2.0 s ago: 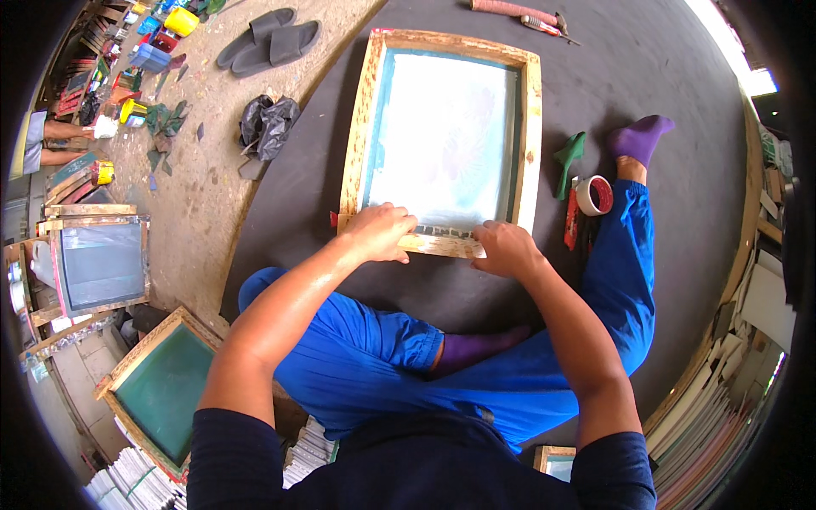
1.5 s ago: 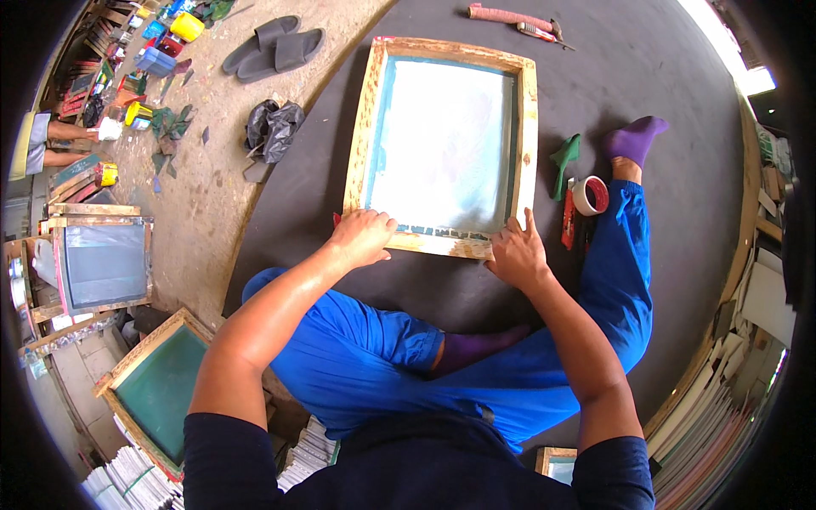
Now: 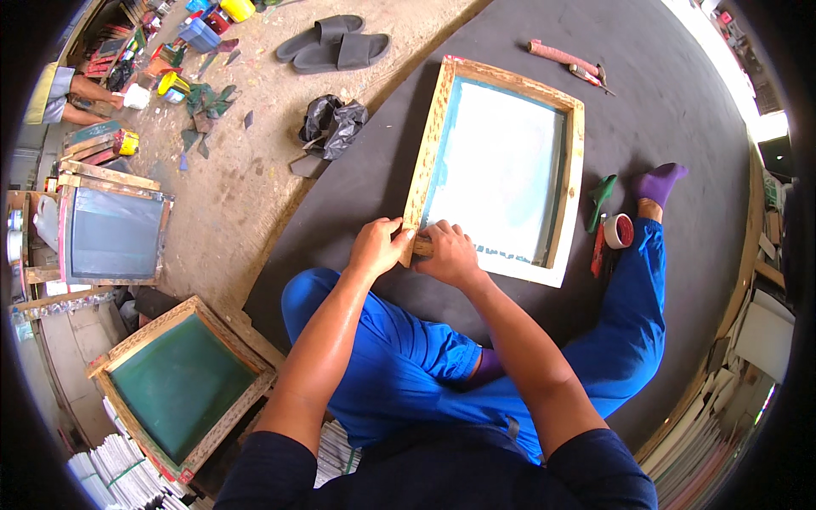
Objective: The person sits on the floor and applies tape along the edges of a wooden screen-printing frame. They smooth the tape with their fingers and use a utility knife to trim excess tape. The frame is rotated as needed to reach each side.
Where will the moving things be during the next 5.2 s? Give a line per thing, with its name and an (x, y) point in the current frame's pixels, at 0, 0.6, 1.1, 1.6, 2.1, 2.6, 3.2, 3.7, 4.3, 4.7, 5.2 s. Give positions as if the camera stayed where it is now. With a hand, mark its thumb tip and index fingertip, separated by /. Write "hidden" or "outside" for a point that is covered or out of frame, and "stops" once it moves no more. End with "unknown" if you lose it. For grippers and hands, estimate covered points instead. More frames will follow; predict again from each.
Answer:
left hand: (413, 232)/(401, 221) (407, 227)/(398, 215) (410, 227)/(403, 218) (408, 226)/(401, 218) (406, 225)/(400, 214) (412, 230)/(399, 203) (435, 259)/(428, 234) (428, 227)/(420, 207) (412, 218)/(406, 215) (410, 217)/(407, 218) (427, 224)/(419, 200)
right hand: (419, 267)/(426, 233) (511, 281)/(524, 257) (436, 264)/(450, 239) (418, 247)/(427, 223) (478, 269)/(487, 246) (531, 279)/(532, 253) (537, 250)/(537, 245) (515, 245)/(514, 247) (429, 224)/(431, 222) (425, 245)/(425, 242) (477, 245)/(476, 234)

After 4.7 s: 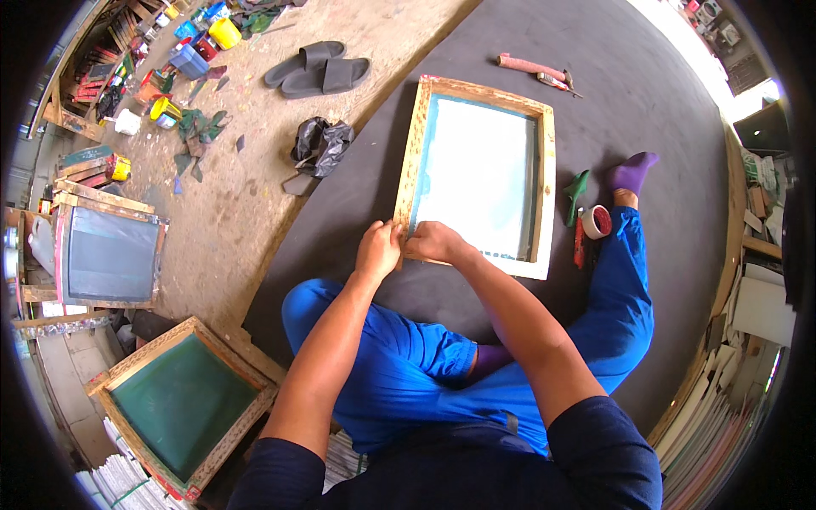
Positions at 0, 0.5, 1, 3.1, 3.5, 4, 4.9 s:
left hand: (397, 227)/(394, 229) (413, 231)/(404, 210) (441, 274)/(434, 252) (435, 277)/(432, 257) (475, 288)/(478, 262) (489, 288)/(493, 269) (418, 276)/(420, 256)
right hand: (412, 253)/(413, 251) (462, 249)/(461, 239) (480, 252)/(490, 260) (513, 287)/(517, 256) (508, 287)/(510, 265) (516, 290)/(519, 266) (451, 282)/(451, 264)

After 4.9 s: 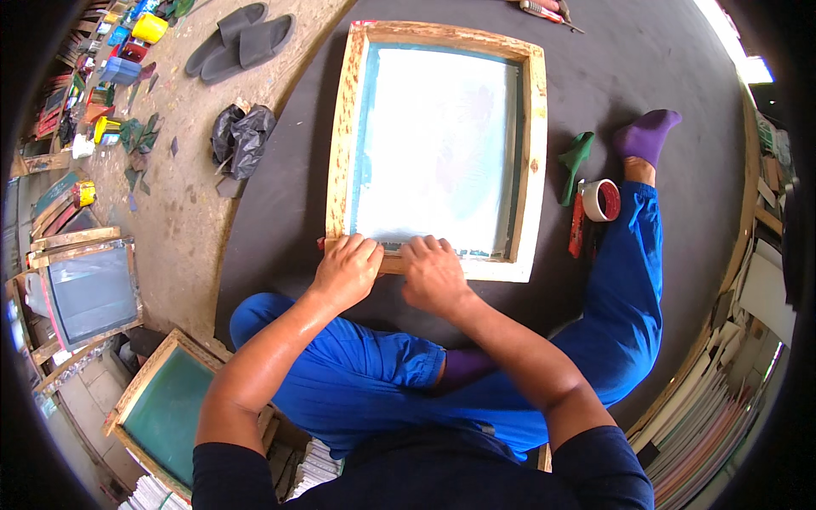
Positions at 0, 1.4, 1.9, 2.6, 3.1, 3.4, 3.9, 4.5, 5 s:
roll of clear tape with red core: (600, 200) (607, 193) (606, 199) (544, 312) (515, 351) (520, 342) (563, 315) (559, 296) (558, 293)
strip of clear tape: hidden hidden hidden hidden hidden (454, 285) (446, 274) (444, 260) (441, 255)
left hand: (376, 273)/(376, 250) (475, 216)/(468, 195) (531, 233)/(528, 220) (513, 253)/(501, 239) (467, 262)/(459, 256) (439, 277)/(436, 269) (356, 251)/(359, 255) (352, 237)/(352, 245) (345, 233)/(342, 242)
right hand: (415, 279)/(414, 258) (571, 191)/(590, 178) (583, 187)/(583, 186) (524, 263)/(538, 223) (491, 301)/(519, 269) (511, 302)/(518, 274) (539, 307)/(558, 268) (540, 291)/(554, 260) (536, 286)/(552, 258)

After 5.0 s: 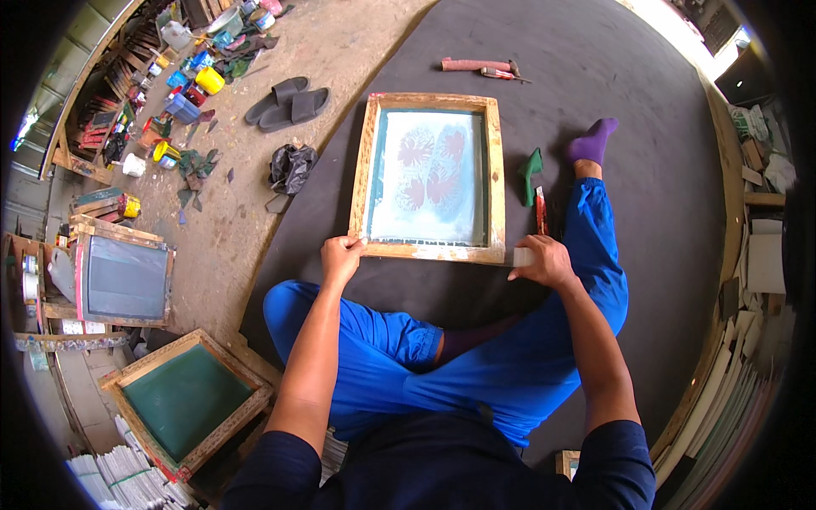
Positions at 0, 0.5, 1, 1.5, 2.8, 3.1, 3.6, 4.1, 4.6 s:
red utility knife: (539, 210) (539, 210) (539, 210) (539, 210) (552, 207) (528, 246) (501, 255) (499, 256) (499, 273)
right hand: (515, 271)/(524, 247) (516, 272)/(519, 246) (511, 268)/(513, 243) (508, 267)/(507, 243) (550, 215)/(554, 219) (529, 246)/(532, 229) (502, 282)/(504, 251) (498, 284)/(503, 251) (498, 298)/(505, 269)

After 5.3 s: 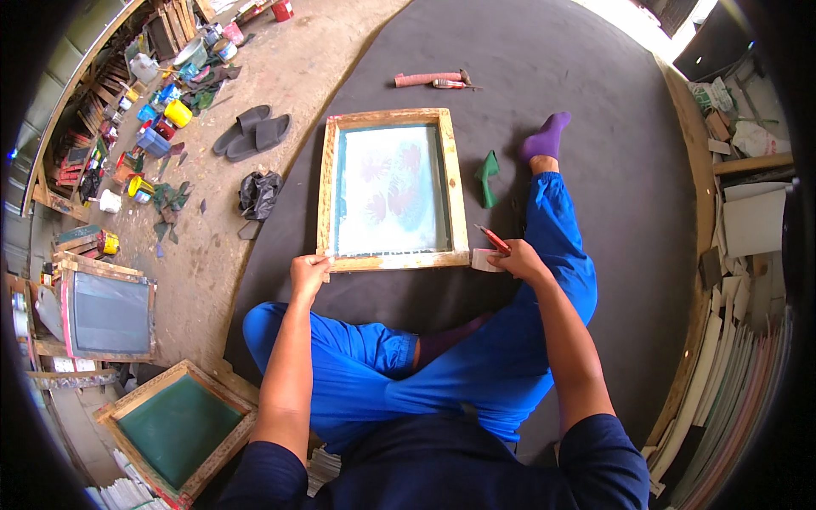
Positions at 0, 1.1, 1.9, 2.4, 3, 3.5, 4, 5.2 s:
roll of clear tape with red core: (487, 260) (504, 181) stops
red utility knife: (495, 240) hidden (477, 215) stops
strip of clear tape: (396, 260) (398, 244) (388, 235) (392, 250) (395, 257) (391, 256) (392, 260) (393, 266)
left hand: (331, 259)/(331, 263) (344, 246)/(343, 243) (316, 231)/(316, 229) (328, 245)/(328, 242) (333, 257)/(331, 254) (328, 255)/(323, 243) (331, 257)/(331, 251) (338, 262)/(338, 260)
right hand: (491, 260)/(499, 252) (454, 228)/(459, 214) (463, 229)/(464, 231) (459, 237)/(460, 238) (462, 248)/(471, 236) (461, 247)/(467, 244) (458, 253)/(458, 249) (458, 258)/(457, 256)

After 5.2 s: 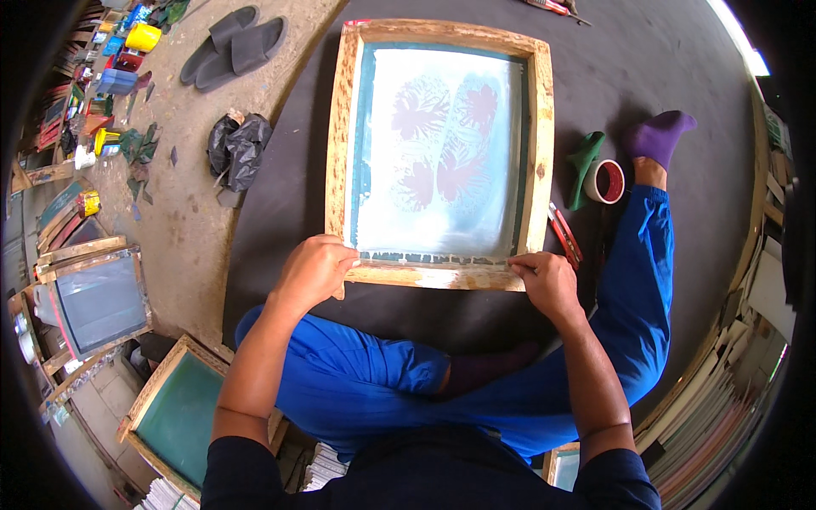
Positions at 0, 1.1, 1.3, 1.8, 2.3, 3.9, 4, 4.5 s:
strip of clear tape: (432, 272) (435, 272) (435, 272) (435, 271) (435, 271) (438, 266) (438, 267) (443, 241)
left hand: (355, 261)/(355, 254) (348, 264)/(349, 265) (345, 269)/(347, 268) (346, 267)/(345, 271) (350, 267)/(351, 268) (363, 275)/(364, 261) (363, 275)/(364, 261) (368, 254)/(369, 234)
right hand: (518, 269)/(515, 262) (517, 267)/(512, 263) (517, 267)/(512, 264) (517, 269)/(513, 267) (517, 270)/(513, 268) (510, 273)/(500, 245) (510, 273)/(500, 244) (517, 255)/(511, 210)

